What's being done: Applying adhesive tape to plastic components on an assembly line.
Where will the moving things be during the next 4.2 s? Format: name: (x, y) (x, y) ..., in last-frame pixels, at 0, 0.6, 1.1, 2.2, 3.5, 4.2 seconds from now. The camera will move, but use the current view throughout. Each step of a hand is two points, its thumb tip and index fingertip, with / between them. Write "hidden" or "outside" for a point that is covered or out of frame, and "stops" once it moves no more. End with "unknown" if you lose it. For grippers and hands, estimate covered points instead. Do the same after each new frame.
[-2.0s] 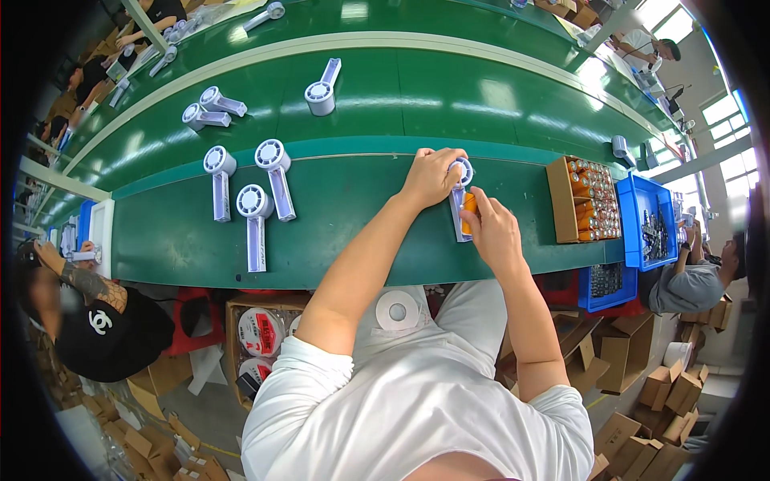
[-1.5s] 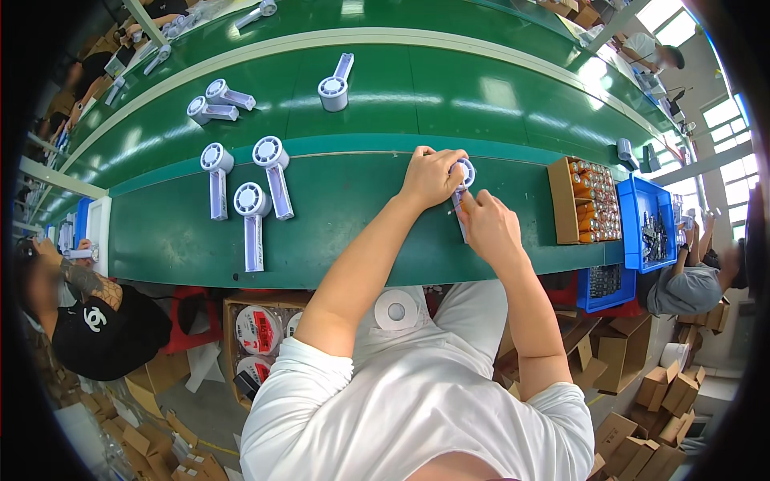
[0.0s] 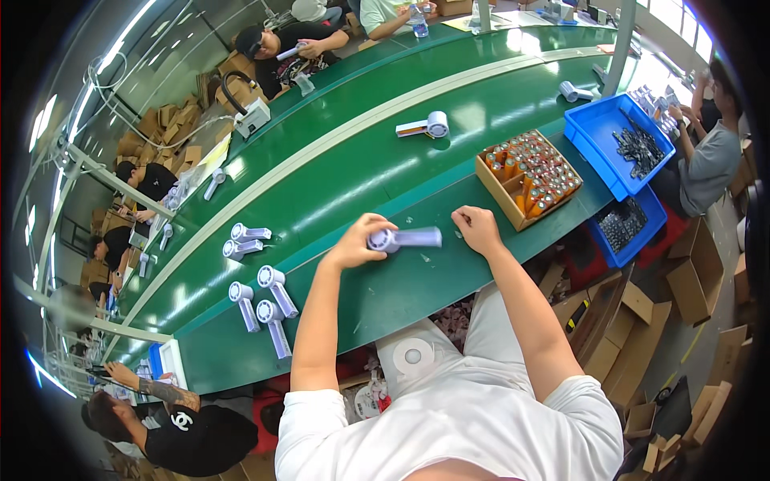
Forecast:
orange battery with wire: hidden hidden (524, 139) (462, 286) (448, 316) (462, 288)
white adhesive tape roll: (413, 356) (409, 356) (415, 355) (399, 301) (379, 299) (403, 297)
left hand: (383, 254)/(393, 226) (435, 356)/(426, 337) (440, 364)/(430, 338) (429, 317)/(386, 284) (396, 308)/(365, 276) (428, 319)/(406, 285)
right hand: (455, 214)/(459, 215) (500, 169)/(504, 161) (528, 131)/(530, 127) (450, 297)/(449, 256) (441, 323)/(439, 312) (455, 290)/(456, 279)

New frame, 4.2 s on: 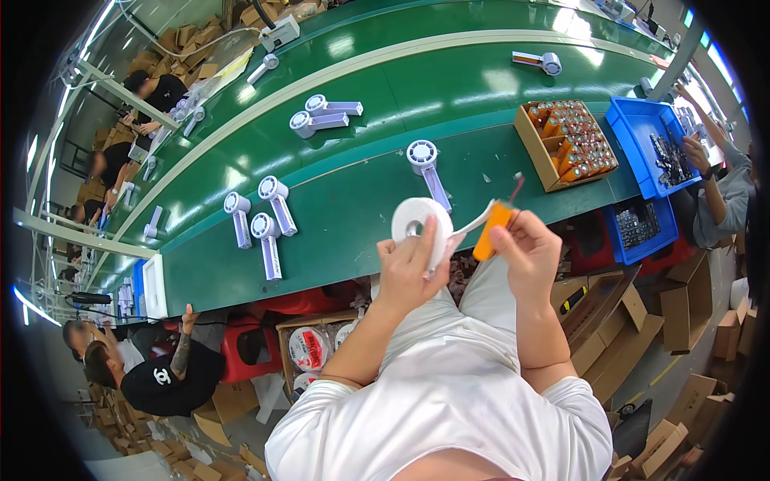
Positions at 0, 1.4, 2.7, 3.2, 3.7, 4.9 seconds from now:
lavender handheld fan housing: (427, 171) (432, 174) (389, 171) (376, 166) (454, 69) (582, 70)
lavender handheld fan housing: (330, 107) (330, 107) (330, 107) (330, 107) (330, 107) (382, 170)
orange battery with wire: (492, 231) (510, 184) (444, 187) hidden hidden hidden
white adhesive tape roll: (421, 228) (413, 303) stops
left hand: (441, 259)/(427, 216) (427, 189)/(437, 185) (427, 160)/(430, 143) (422, 156)/(422, 137) (407, 142)/(396, 125) (388, 158)/(377, 131)
right hand: (485, 231)/(486, 220) (516, 178)/(509, 171) (443, 195)/(442, 177) (455, 214)/(443, 186) (489, 64)/(505, 46) (532, 116)/(542, 122)

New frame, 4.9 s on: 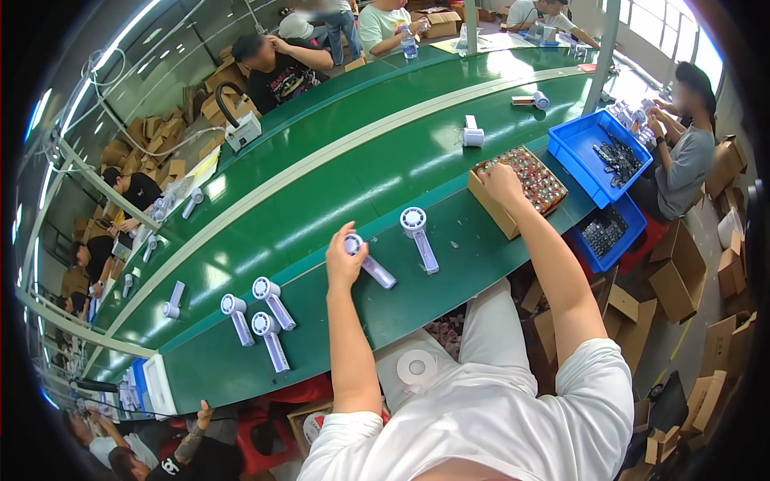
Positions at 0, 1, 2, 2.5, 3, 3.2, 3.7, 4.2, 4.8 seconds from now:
lavender handheld fan housing: (365, 259) (334, 272) stops
orange battery with wire: hidden (455, 248) (453, 329) (450, 317) (470, 272) (459, 276) (467, 282) (467, 240) (477, 237)
white adhesive tape roll: (416, 368) (413, 368) (411, 307) (400, 307) (426, 316) (433, 323) (433, 321) (404, 364) (409, 362)
left hand: (364, 246)/(350, 223) (436, 380)/(433, 352) (428, 326)/(398, 294) (428, 324)/(401, 291) (452, 337)/(436, 303) (462, 344)/(450, 309) (453, 346)/(454, 310) (425, 380)/(416, 356) (412, 258)/(418, 252)
right hand: (482, 174)/(492, 177) (450, 259)/(465, 249) (438, 337)/(449, 337) (448, 318)/(445, 291) (467, 270)/(470, 253) (455, 275)/(460, 260) (469, 281)/(472, 272) (466, 235)/(466, 228) (484, 229)/(478, 225)

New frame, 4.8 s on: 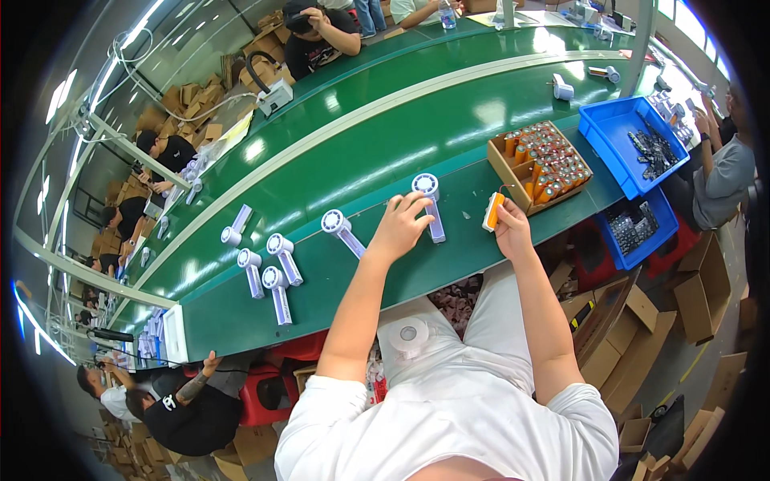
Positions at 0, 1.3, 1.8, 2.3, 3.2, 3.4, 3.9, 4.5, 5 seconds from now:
lavender handheld fan housing: (430, 202) (425, 216) (423, 216) (417, 216) (418, 216) (419, 212) (413, 200) (387, 159) (398, 152)
orange battery with wire: (493, 212) (422, 223) (407, 224) (408, 230) (425, 231) (428, 225) (428, 215) (399, 150) (408, 139)
left hand: (423, 226)/(429, 221) (431, 191)/(427, 190) (435, 192)/(427, 189) (434, 192)/(427, 189) (441, 195)/(431, 190) (435, 190)/(428, 185) (432, 192)/(424, 172) (392, 148)/(362, 158) (375, 250)/(349, 238)
right hand: (500, 204)/(495, 199) (453, 225)/(456, 203) (443, 232)/(443, 210) (446, 234)/(443, 213) (464, 234)/(460, 218) (461, 227)/(461, 219) (489, 207)/(490, 210) (484, 210)/(487, 215) (485, 214)/(488, 217)

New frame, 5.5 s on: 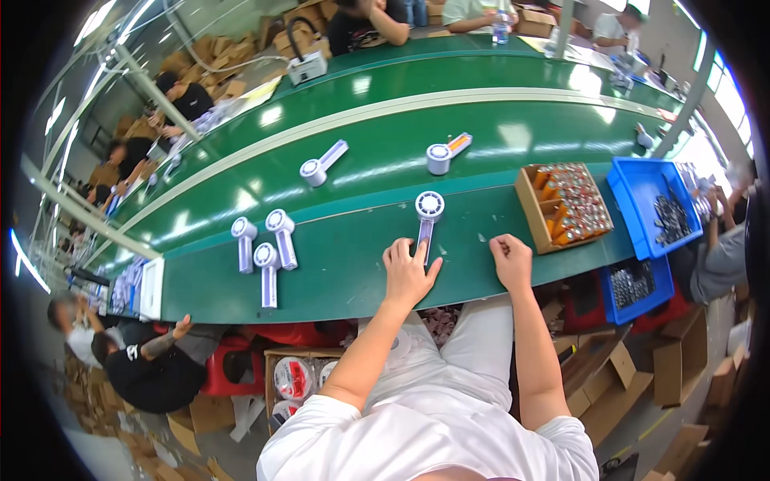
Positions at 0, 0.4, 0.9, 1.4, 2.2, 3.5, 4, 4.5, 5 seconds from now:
lavender handheld fan housing: (427, 221) (443, 228) stops
orange battery with wire: hidden hidden hidden (499, 268) (432, 338) (473, 316) (448, 356) (504, 312) (453, 325)
white adhesive tape roll: (381, 339) (381, 339) (381, 339) (381, 339) hidden (406, 291) (406, 296) (348, 266) (399, 281)
left hand: (437, 261)/(423, 241) (441, 276)/(445, 251) (442, 273)/(444, 243) (437, 305)/(433, 286) (404, 329)/(406, 318) (443, 331)/(408, 279) (420, 314)/(402, 271) (346, 266)/(329, 250) (387, 282)/(384, 253)
right hand: (494, 242)/(496, 244) (526, 190)/(529, 190) (547, 168)/(550, 157) (507, 247)/(491, 236) (428, 351)/(422, 333) (435, 309)/(438, 299) (428, 340)/(431, 330) (491, 310)/(497, 305) (430, 328)/(436, 316)

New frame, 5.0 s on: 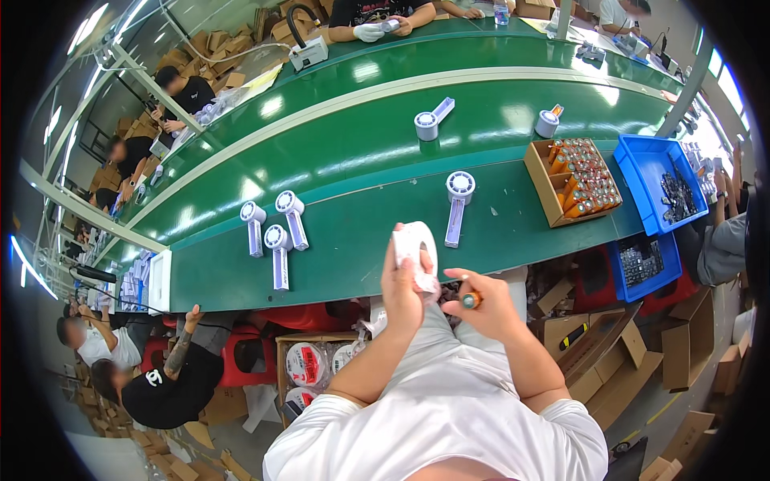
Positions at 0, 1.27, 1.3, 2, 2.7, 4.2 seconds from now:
orange battery with wire: (470, 298) (471, 282) (473, 281) (496, 255) (508, 209) (516, 209)
white adhesive tape roll: (416, 254) (427, 259) (424, 257) (449, 284) (381, 305) (397, 297)
left hand: (404, 256)/(399, 227) (448, 287)/(439, 240) (447, 286)/(436, 239) (464, 315)/(471, 274) (392, 313)/(379, 293) (452, 217)/(459, 216)
right hand: (448, 302)/(453, 290) (465, 288)/(468, 266) (466, 288)/(469, 266) (493, 257)/(500, 245) (506, 207)/(510, 201) (516, 205)/(516, 198)

